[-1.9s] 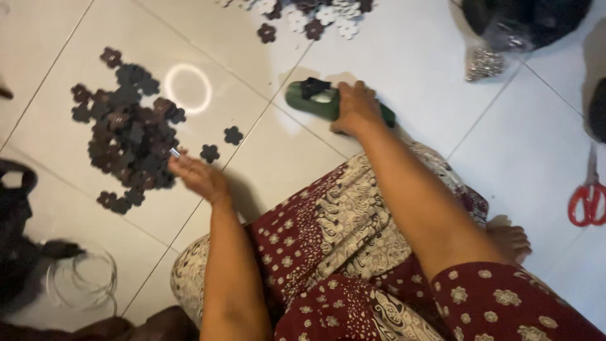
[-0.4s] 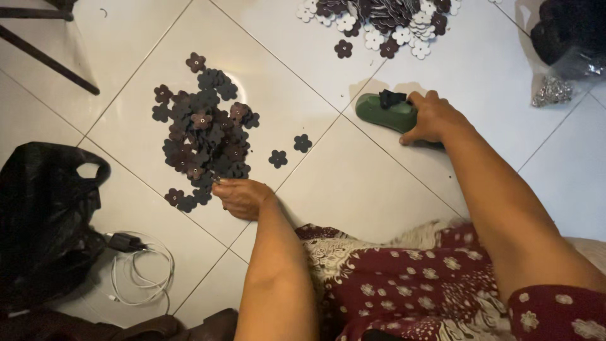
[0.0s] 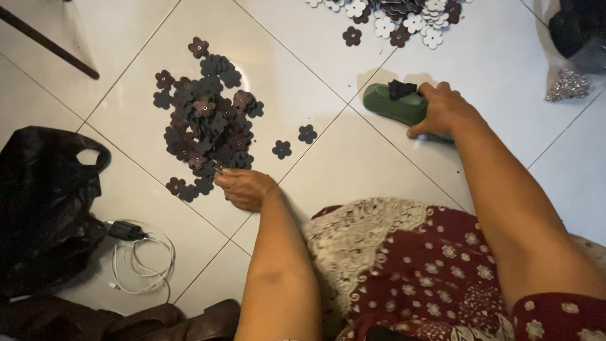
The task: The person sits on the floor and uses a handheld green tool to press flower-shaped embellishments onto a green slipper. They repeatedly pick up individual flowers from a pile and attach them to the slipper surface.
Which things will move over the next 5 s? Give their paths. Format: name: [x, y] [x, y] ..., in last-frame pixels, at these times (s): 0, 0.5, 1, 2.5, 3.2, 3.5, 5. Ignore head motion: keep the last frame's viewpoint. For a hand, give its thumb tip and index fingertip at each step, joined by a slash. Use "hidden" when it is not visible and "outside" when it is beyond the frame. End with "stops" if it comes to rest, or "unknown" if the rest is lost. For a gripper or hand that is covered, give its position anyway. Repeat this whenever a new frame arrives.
green shoe last: [400, 105] [400, 103] [420, 78] [493, 85] stops
metal punch rod: [220, 170] [220, 167] [216, 169] [209, 176] [216, 174] [221, 176] [227, 172]
left hand: [223, 169]/[220, 174] [225, 167]/[222, 172] [221, 169]/[217, 172] [214, 175]/[210, 180] [222, 174]/[217, 178] [226, 174]/[222, 178] [234, 171]/[226, 174]
right hand: [411, 138]/[418, 94] [409, 134]/[420, 90] [404, 94]/[435, 68] [390, 23]/outside [300, 63]/[291, 36] [221, 96]/[220, 75] [258, 111]/[256, 92]

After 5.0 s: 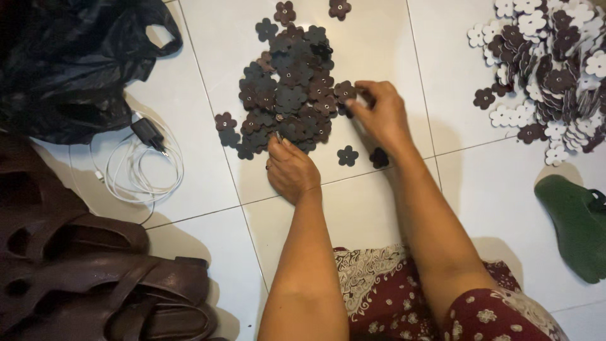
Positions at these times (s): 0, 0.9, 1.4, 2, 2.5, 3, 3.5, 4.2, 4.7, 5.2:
metal punch rod: [278, 136] [276, 136] [273, 129] [405, 176] [434, 173] [407, 148] [373, 164] [323, 188] [410, 137] [462, 113]
left hand: [287, 140]/[275, 137] [284, 139]/[272, 137] [283, 135]/[268, 128] [391, 174]/[377, 139] [302, 153]/[277, 121] [268, 209]/[250, 181] [269, 213]/[254, 185] [281, 233]/[265, 205] [297, 238]/[285, 211] [311, 240]/[299, 215]
right hand: [347, 102]/[356, 82] [350, 105]/[346, 89] [401, 231]/[398, 219] [400, 182]/[388, 163] [428, 172]/[418, 174] [399, 146]/[400, 140] [394, 131]/[397, 124] [322, 188]/[319, 176] [410, 139]/[409, 132] [449, 102]/[462, 121]

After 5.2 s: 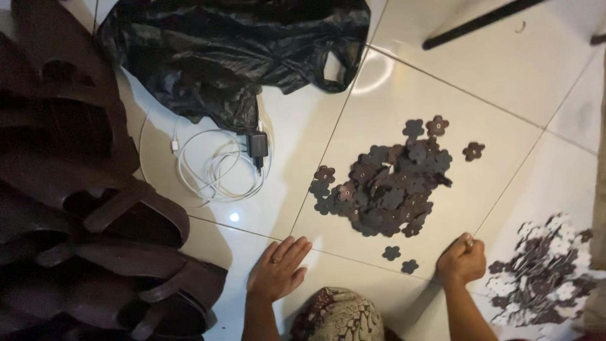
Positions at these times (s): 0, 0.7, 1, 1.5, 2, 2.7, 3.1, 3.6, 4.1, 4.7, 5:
metal punch rod: [469, 243] [460, 250] [450, 238] [444, 219] [401, 273] [386, 283] [394, 279] [405, 273] [417, 266] [383, 238] [377, 234]
left hand: [304, 268]/[308, 244] [296, 276]/[299, 252] [283, 262]/[287, 232] [285, 231]/[289, 201] [230, 270]/[230, 257] [163, 335]/[167, 332] [144, 291]/[114, 295] [341, 316]/[306, 319] [399, 288]/[401, 265] [387, 252]/[386, 246] [387, 250]/[386, 236]
right hand: [467, 230]/[464, 247] [461, 238]/[460, 249] [449, 228]/[450, 240] [443, 210]/[446, 221] [392, 274]/[394, 267] [371, 292]/[369, 284] [365, 312]/[358, 296] [387, 288]/[382, 288] [412, 272]/[411, 262] outside [453, 329]/[496, 330]

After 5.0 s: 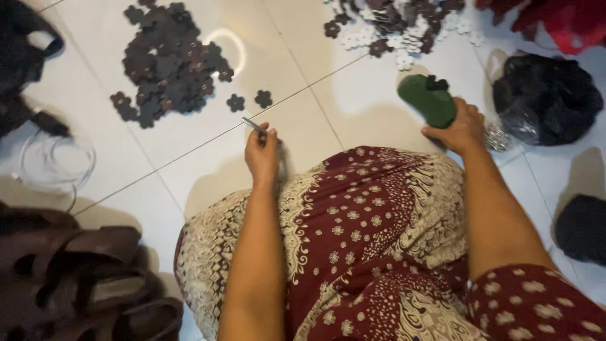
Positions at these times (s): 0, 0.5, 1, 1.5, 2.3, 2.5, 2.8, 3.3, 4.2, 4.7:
green shoe last: [429, 101] [331, 83] [307, 84] [304, 88] [303, 88] [303, 88] [302, 84] [290, 91] [343, 50] [354, 49]
metal punch rod: [255, 126] [250, 112] [247, 122] [246, 121] [248, 119] [250, 116] [260, 107] [257, 104] [251, 100] [234, 107]
left hand: [274, 128]/[268, 121] [258, 105]/[246, 97] [255, 120]/[247, 118] [254, 118]/[246, 115] [255, 117]/[247, 114] [258, 113]/[251, 107] [266, 103]/[259, 98] [270, 104]/[259, 95] [262, 105]/[258, 102] [242, 112]/[234, 105]
right hand: [419, 132]/[451, 93] [341, 119]/[352, 86] [322, 119]/[333, 78] [319, 122]/[330, 80] [318, 121]/[329, 78] [319, 122]/[328, 81] [321, 118]/[329, 78] [323, 128]/[316, 78] [340, 82]/[351, 64] [349, 75]/[361, 47]

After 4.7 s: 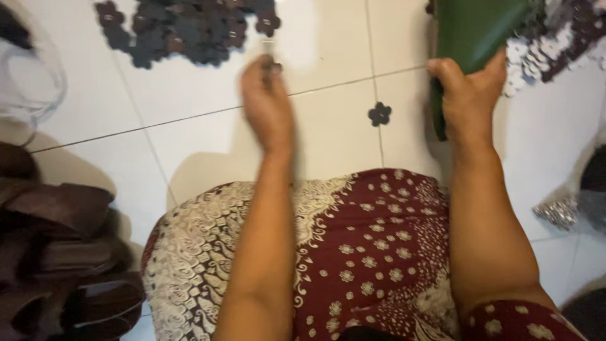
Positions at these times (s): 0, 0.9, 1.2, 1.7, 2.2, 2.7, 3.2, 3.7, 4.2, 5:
green shoe last: [471, 38] [442, 52] [440, 53] [435, 55] [431, 57] [409, 42] [351, 52] [439, 35] [441, 59] [439, 74]
metal punch rod: [268, 59] [266, 48] [265, 54] [267, 52] [272, 50] [290, 45] [273, 46] [257, 47] [301, 57] [372, 102]
dark flower cutout: [275, 69] [298, 52] [298, 52] [298, 52] [298, 52] [298, 52] [298, 52] [298, 52] [322, 71] [340, 95]
left hand: [276, 69]/[268, 56] [275, 46]/[266, 36] [275, 53]/[267, 45] [277, 50]/[268, 41] [284, 48]/[279, 41] [300, 46]/[290, 33] [301, 49]/[293, 34] [271, 52]/[262, 41] [319, 72]/[305, 62] [375, 116]/[369, 103]
right hand: [438, 67]/[472, 31] [414, 72]/[441, 43] [414, 74]/[443, 41] [410, 78]/[440, 45] [406, 78]/[440, 46] [398, 89]/[437, 37] [353, 118]/[396, 52] [418, 73]/[447, 38] [422, 64]/[446, 39] [427, 59]/[447, 47]

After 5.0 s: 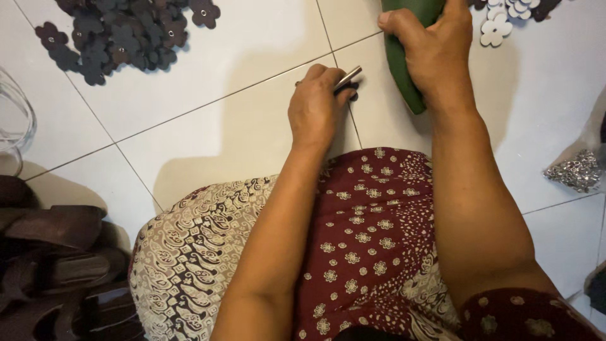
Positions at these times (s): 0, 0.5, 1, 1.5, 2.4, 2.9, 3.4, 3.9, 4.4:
green shoe last: [409, 33] [403, 21] [392, 28] [388, 33] [384, 36] [363, 30] [335, 37] [411, 16] [403, 26]
metal punch rod: [347, 78] [255, 40] [250, 50] [254, 51] [261, 48] [277, 48] [278, 48] [266, 46] [307, 68]
dark flower cutout: [349, 92] [282, 61] [285, 60] [285, 60] [285, 60] [285, 60] [285, 60] [279, 58] hidden
dark flower cutout: [304, 76] [318, 91] stops
left hand: [352, 92]/[343, 80] [282, 50]/[259, 42] [265, 52]/[246, 34] [268, 51]/[254, 37] [279, 51]/[269, 37] [290, 54]/[282, 37] [292, 53]/[286, 39] [287, 61]/[264, 45] [323, 94]/[309, 73]
right hand: [390, 19]/outside [383, 25]/outside [370, 31]/outside [366, 35]/[389, 1] [363, 41]/[392, 5] [351, 79]/[391, 3] [354, 92]/[373, 12] [390, 30]/outside [384, 32]/[404, 1]

